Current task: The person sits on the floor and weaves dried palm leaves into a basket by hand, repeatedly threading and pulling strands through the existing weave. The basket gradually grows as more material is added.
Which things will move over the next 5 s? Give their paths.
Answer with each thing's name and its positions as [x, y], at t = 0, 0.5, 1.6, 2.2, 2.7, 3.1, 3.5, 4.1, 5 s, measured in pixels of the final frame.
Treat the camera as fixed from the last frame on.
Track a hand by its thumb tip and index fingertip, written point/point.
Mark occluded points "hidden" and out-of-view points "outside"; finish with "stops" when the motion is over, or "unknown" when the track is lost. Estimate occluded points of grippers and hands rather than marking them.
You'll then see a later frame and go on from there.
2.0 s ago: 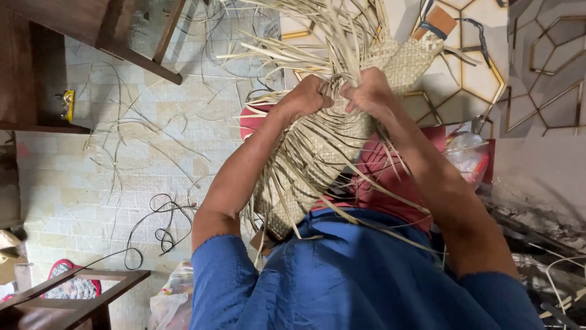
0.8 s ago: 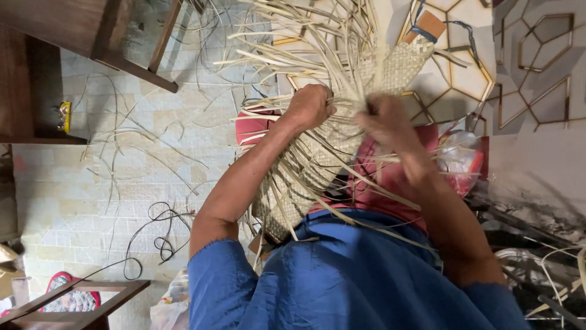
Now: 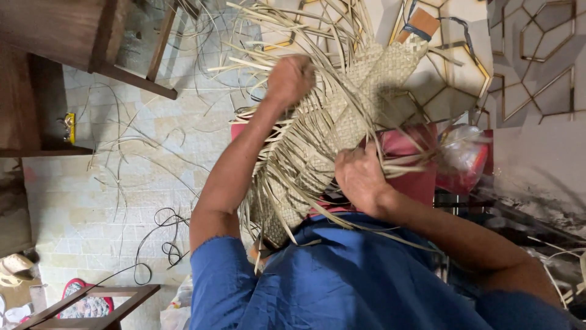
left hand: [309, 71]/[306, 84] [252, 40]/[240, 51] [218, 137]/[218, 119] [307, 107]/[319, 103] [320, 114]/[315, 107] [312, 114]/[309, 108] [319, 113]/[310, 113] [317, 110]/[314, 106] [304, 115]/[300, 113]
right hand: [347, 165]/[347, 160] [343, 194]/[379, 206] [333, 120]/[332, 119] [338, 131]/[330, 133] [336, 131]/[330, 136] [339, 130]/[331, 135] [339, 129]/[330, 134] [339, 130]/[330, 136] [334, 114]/[326, 109]

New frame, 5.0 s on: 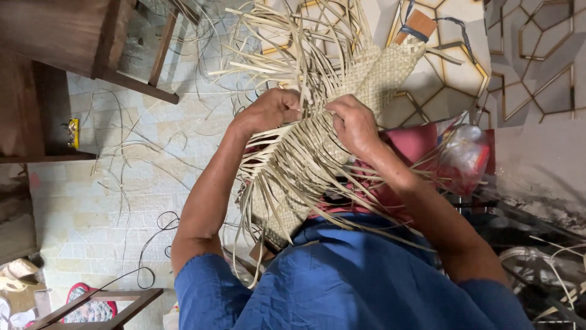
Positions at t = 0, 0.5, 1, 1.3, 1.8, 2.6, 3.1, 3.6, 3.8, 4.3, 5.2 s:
woven palm-leaf basket with loose strands: [324, 139] [319, 143] [318, 144] [319, 145] [318, 147] [315, 149] [321, 145] [324, 142] [324, 142] [324, 143] [318, 145]
left hand: [304, 117]/[300, 116] [239, 106]/[229, 107] [224, 116]/[207, 122] [232, 106]/[209, 111] [330, 138]/[326, 116] [160, 145]/[154, 144] [314, 115]/[311, 113] [297, 123]/[289, 125] [295, 126]/[290, 120] [293, 128]/[295, 126] [298, 121]/[295, 123]
right hand: [334, 115]/[326, 111] [327, 113]/[319, 107] [324, 113]/[321, 113] [329, 104]/[324, 115] [329, 113]/[330, 107] [325, 116]/[324, 109] [344, 96]/[340, 85] [347, 95]/[342, 85] [346, 96]/[341, 86] [300, 106]/[294, 103] [300, 133]/[300, 132]

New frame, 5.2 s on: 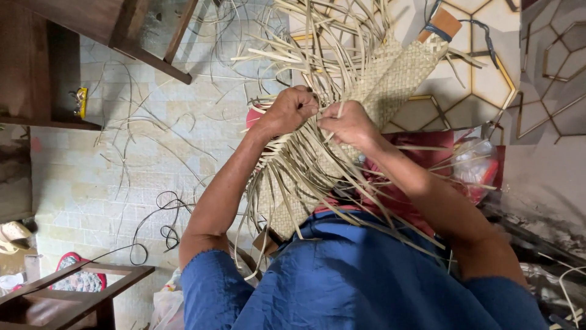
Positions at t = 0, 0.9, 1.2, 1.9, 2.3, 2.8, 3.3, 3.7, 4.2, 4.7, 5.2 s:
left hand: [317, 112]/[314, 113] [315, 106]/[311, 113] [323, 109]/[309, 114] [323, 111]/[308, 112] [321, 106]/[314, 113] [325, 108]/[314, 112] [329, 110]/[308, 108] [326, 106]/[319, 111] [330, 109]/[316, 115] stops
right hand: [319, 123]/[319, 123] [326, 123]/[325, 119] [329, 105]/[326, 108] [335, 74]/[327, 74] [329, 115]/[331, 111] [335, 120]/[338, 123] [339, 79]/[336, 79] [336, 98]/[337, 95] [336, 117]/[344, 119] [340, 116]/[350, 115] [340, 73]/[333, 59]

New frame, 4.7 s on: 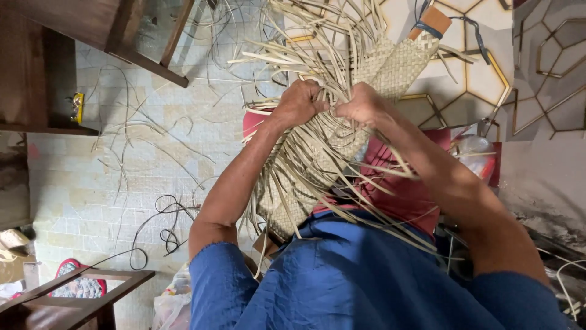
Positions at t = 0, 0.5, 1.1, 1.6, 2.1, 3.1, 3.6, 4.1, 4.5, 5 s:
left hand: [329, 107]/[314, 107] [329, 107]/[316, 109] [332, 104]/[324, 106] [334, 102]/[326, 101] [332, 107]/[323, 104] [339, 107]/[335, 105] [342, 104]/[340, 89] [285, 16]/[287, 25] [273, 61]/[277, 78] [301, 106]/[308, 100]
right hand: [336, 114]/[346, 113] [335, 71]/[327, 57] [327, 109]/[336, 113] [336, 106]/[347, 113] [344, 83]/[337, 79] [402, 82]/[462, 39] [336, 144]/[347, 106] [367, 198]/[367, 204] [388, 157]/[397, 164] [363, 95]/[357, 90]

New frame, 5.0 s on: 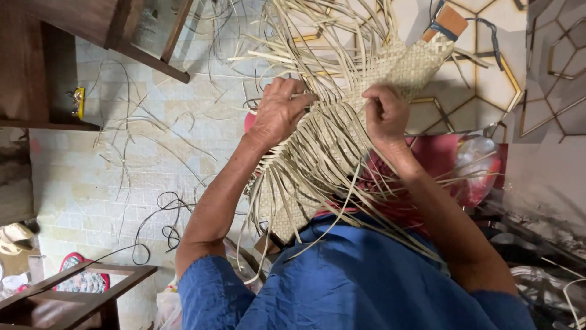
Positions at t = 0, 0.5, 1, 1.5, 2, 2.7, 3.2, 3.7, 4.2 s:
left hand: [304, 110]/[312, 104] [311, 118]/[299, 122] [210, 145]/[212, 141] [325, 103]/[331, 101] [320, 107]/[317, 104] [350, 107]/[347, 97] [155, 124]/[138, 110] [335, 98]/[335, 95] [340, 115]/[336, 114]
right hand: [368, 100]/[362, 95] [371, 97]/[361, 98] [367, 97]/[357, 97] [366, 94]/[357, 91] [347, 100]/[342, 99] [350, 99]/[357, 90] [345, 106]/[343, 98] [380, 99]/[370, 100] [377, 102]/[365, 100]

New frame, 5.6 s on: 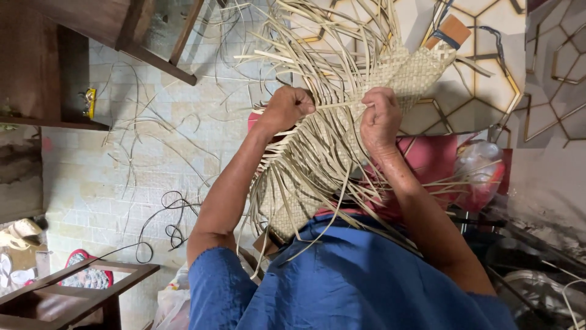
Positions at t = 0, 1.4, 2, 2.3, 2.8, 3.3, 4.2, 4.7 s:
left hand: [317, 110]/[313, 111] [321, 111]/[319, 112] [320, 113]/[317, 116] [318, 107]/[315, 114] [323, 109]/[312, 112] [323, 110]/[313, 112] [330, 107]/[319, 113] [330, 112]/[320, 112]
right hand: [374, 104]/[363, 102] [328, 119]/[328, 119] [337, 84]/[332, 83] [327, 109]/[330, 107] [330, 125]/[334, 129] [338, 82]/[333, 74] [336, 120]/[343, 126] [344, 78]/[335, 74]

